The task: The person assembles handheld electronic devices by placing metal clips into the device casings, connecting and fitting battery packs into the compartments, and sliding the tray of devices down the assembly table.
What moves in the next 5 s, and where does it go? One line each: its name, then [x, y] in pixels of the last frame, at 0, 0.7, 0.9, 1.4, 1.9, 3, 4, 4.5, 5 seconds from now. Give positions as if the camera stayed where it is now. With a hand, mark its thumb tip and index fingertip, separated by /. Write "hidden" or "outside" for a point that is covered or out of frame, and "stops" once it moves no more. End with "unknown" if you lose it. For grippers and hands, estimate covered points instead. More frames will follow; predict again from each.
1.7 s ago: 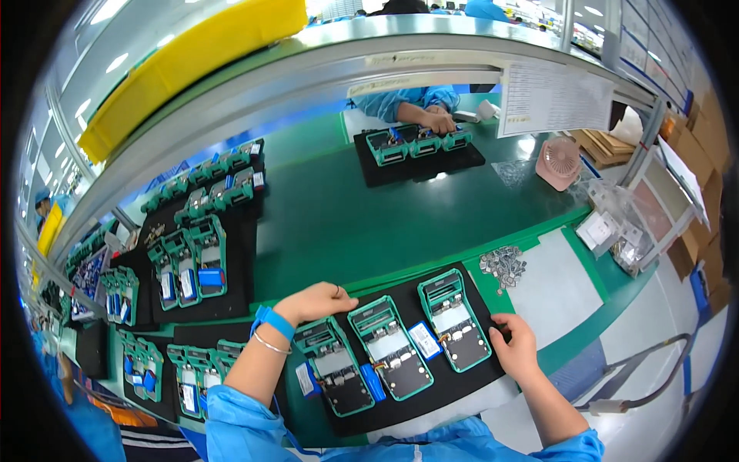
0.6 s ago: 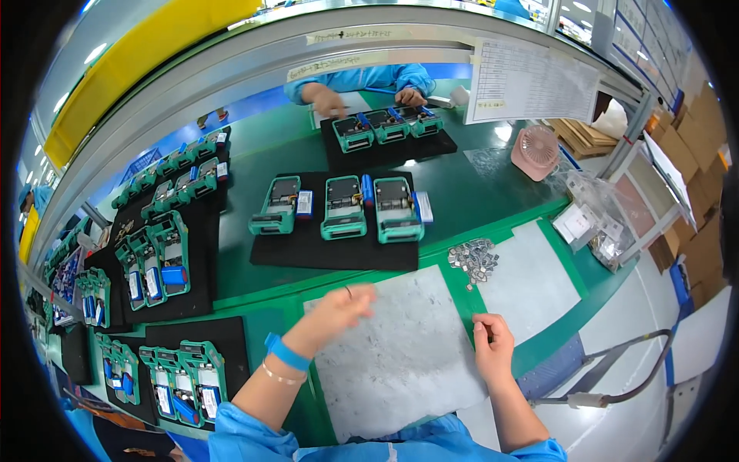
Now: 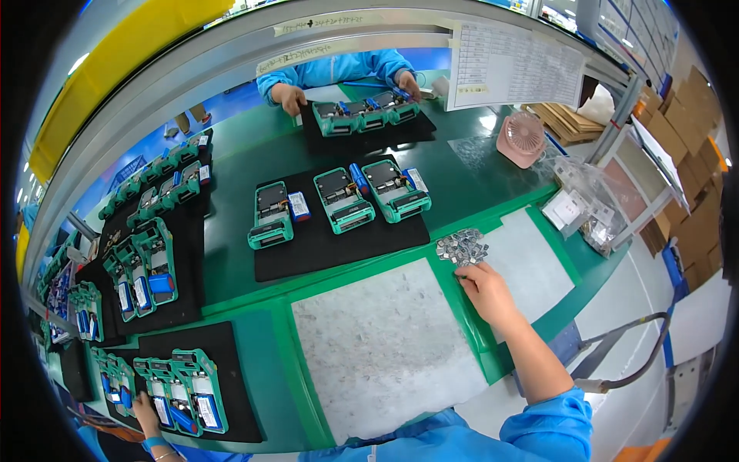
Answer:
black foam tray of green devices: [194, 385] [308, 358] [350, 350] [365, 343] stops
green device casing: [155, 393] [155, 393] [155, 393] [155, 393] [347, 373] [328, 381] [289, 367] stops
blue battery pack: [162, 410] [162, 410] [162, 410] [344, 404] [277, 403] stops
blue battery pack: [182, 418] [182, 418] [182, 418] [182, 418] [182, 418] hidden [400, 397] [324, 359] [324, 359]
left hand: [136, 389]/[137, 390] [235, 395]/[217, 384] [278, 404]/[257, 384] [370, 423]/[346, 380] [299, 361]/[292, 333] [313, 357]/[300, 342] [408, 412]/[399, 388] [397, 414]/[391, 374] [406, 398]/[385, 355]
right hand: [463, 282]/[459, 274] [473, 291]/[477, 286] [494, 289]/[496, 288] [500, 284]/[502, 286] [365, 381]/[353, 376] [353, 373]/[345, 368] [465, 275]/[468, 271] [486, 281]/[485, 277] [483, 282]/[484, 281]

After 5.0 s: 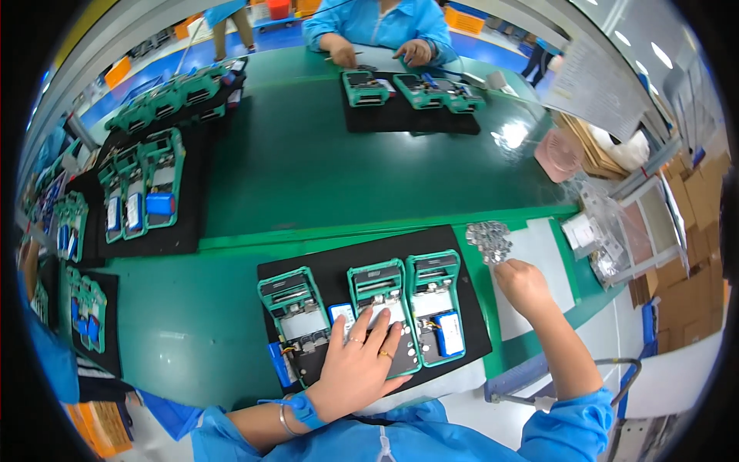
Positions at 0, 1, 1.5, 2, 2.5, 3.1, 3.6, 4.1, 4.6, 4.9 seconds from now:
right hand: [499, 277]/[500, 276] [407, 318]/[395, 303] [398, 312]/[397, 307] [482, 260]/[484, 255] [483, 262]/[481, 253] [499, 286]/[501, 285] [501, 289]/[502, 288] [457, 305]/[449, 291] stops

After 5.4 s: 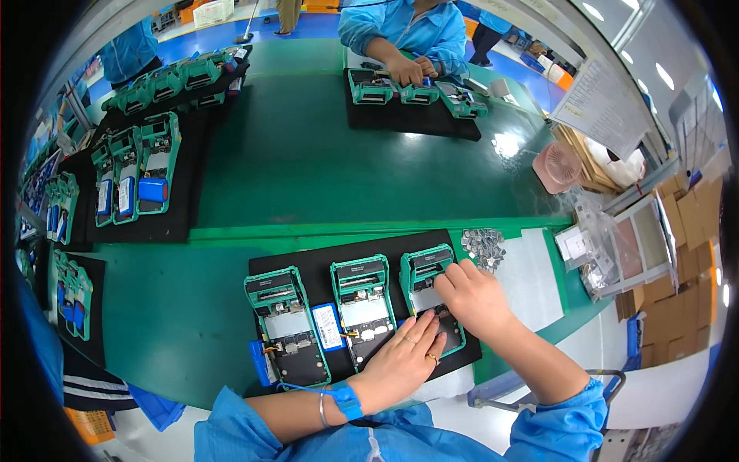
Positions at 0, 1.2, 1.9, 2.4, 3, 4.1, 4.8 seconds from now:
black foam tray of green devices: [364, 312] [290, 271] [374, 177] stops
black foam tray of green devices: [76, 303] [76, 303] [76, 303] [76, 303] [79, 290] [359, 318] [375, 323]
blue battery pack: hidden hidden hidden hidden hidden [328, 333] [360, 323]
left hand: [434, 363]/[442, 337] [216, 254]/[221, 259] [398, 233]/[406, 233] [137, 294]/[138, 288] [96, 330]/[108, 340] [337, 405]/[352, 404] [355, 339]/[342, 290]
right hand: [450, 295]/[452, 289] [466, 324]/[468, 318] [472, 322]/[472, 318] [480, 315]/[479, 310] [476, 312]/[477, 308] [441, 322]/[430, 319] [481, 269]/[484, 269]

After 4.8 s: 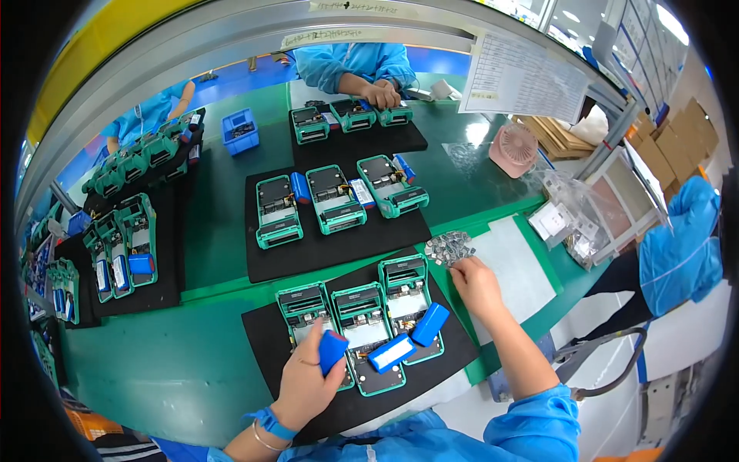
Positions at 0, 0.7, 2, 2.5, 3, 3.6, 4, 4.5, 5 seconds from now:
green device casing: [312, 329] [318, 346] [302, 359] [298, 361] [297, 359] [275, 357] stops
blue battery pack: [331, 351] [259, 382] stops
blue battery pack: [391, 352] [391, 352] [391, 352] [391, 352] [391, 352] [407, 347] [337, 348] [315, 355] [315, 355]
left hand: [338, 365]/[314, 324] [284, 314]/[284, 297] [293, 327]/[284, 316] [293, 328]/[285, 315] [278, 340]/[264, 316] [408, 365]/[403, 326] [338, 359]/[333, 326] [392, 394]/[383, 357] [393, 391]/[377, 353]
right hand: [453, 274]/[457, 272] [475, 286]/[473, 285] [337, 353]/[322, 345] [337, 350]/[323, 343] [371, 322]/[364, 318] [447, 265]/[449, 261] [450, 266]/[448, 262] [458, 281]/[463, 283] [466, 295]/[466, 293]

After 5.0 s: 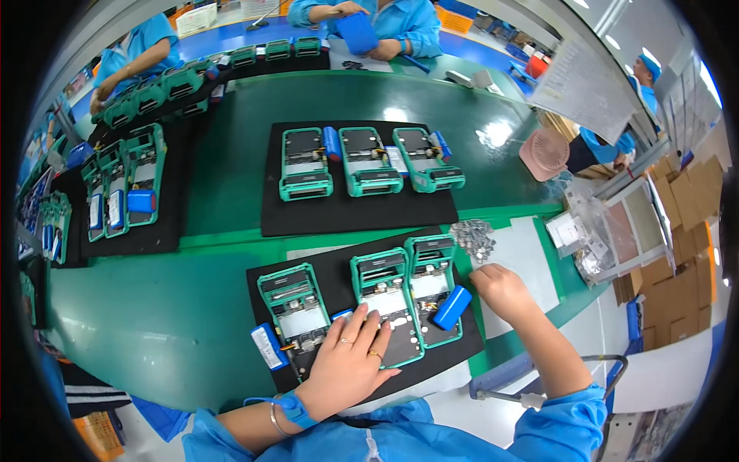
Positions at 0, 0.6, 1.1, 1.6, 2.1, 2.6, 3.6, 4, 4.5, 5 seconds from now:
blue battery pack: [451, 307] [451, 307] [451, 307] [451, 307] [451, 307] [459, 301] [400, 301] stops
left hand: [396, 373]/[387, 330] [391, 373]/[379, 335] [391, 374]/[379, 336] [388, 374]/[378, 337] [367, 381]/[363, 341] [453, 323]/[460, 282] [440, 352]/[449, 320] stops
right hand: [479, 286]/[480, 283] [404, 319]/[392, 307] [403, 318]/[391, 302] [395, 310]/[396, 307] [457, 266]/[462, 264] [474, 262]/[480, 265] [490, 276]/[490, 274] [451, 300]/[445, 287] [454, 290]/[455, 286] [434, 229]/[434, 206]

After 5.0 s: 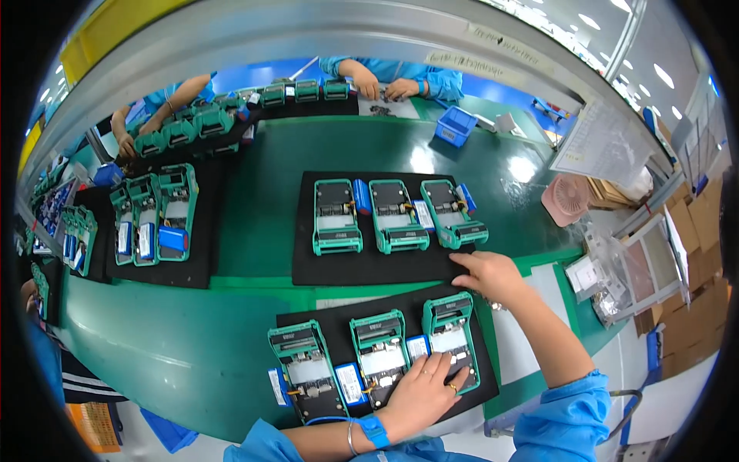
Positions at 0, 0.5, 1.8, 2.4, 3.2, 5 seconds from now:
black foam tray of green devices: [385, 228] [368, 196] [360, 156] stops
black foam tray of green devices: [385, 358] [385, 358] [389, 365] [301, 342] [363, 253] [364, 241]
left hand: [458, 398]/[467, 369] [456, 400]/[466, 372] [356, 304]/[342, 307] [228, 338]/[230, 338] [376, 338]/[382, 329] [116, 312]/[116, 312]
right hand: [456, 280]/[456, 258] [424, 240]/[425, 212] [480, 420]/[464, 405] [439, 393]/[419, 376] [458, 295]/[454, 281] [507, 315]/[507, 311]

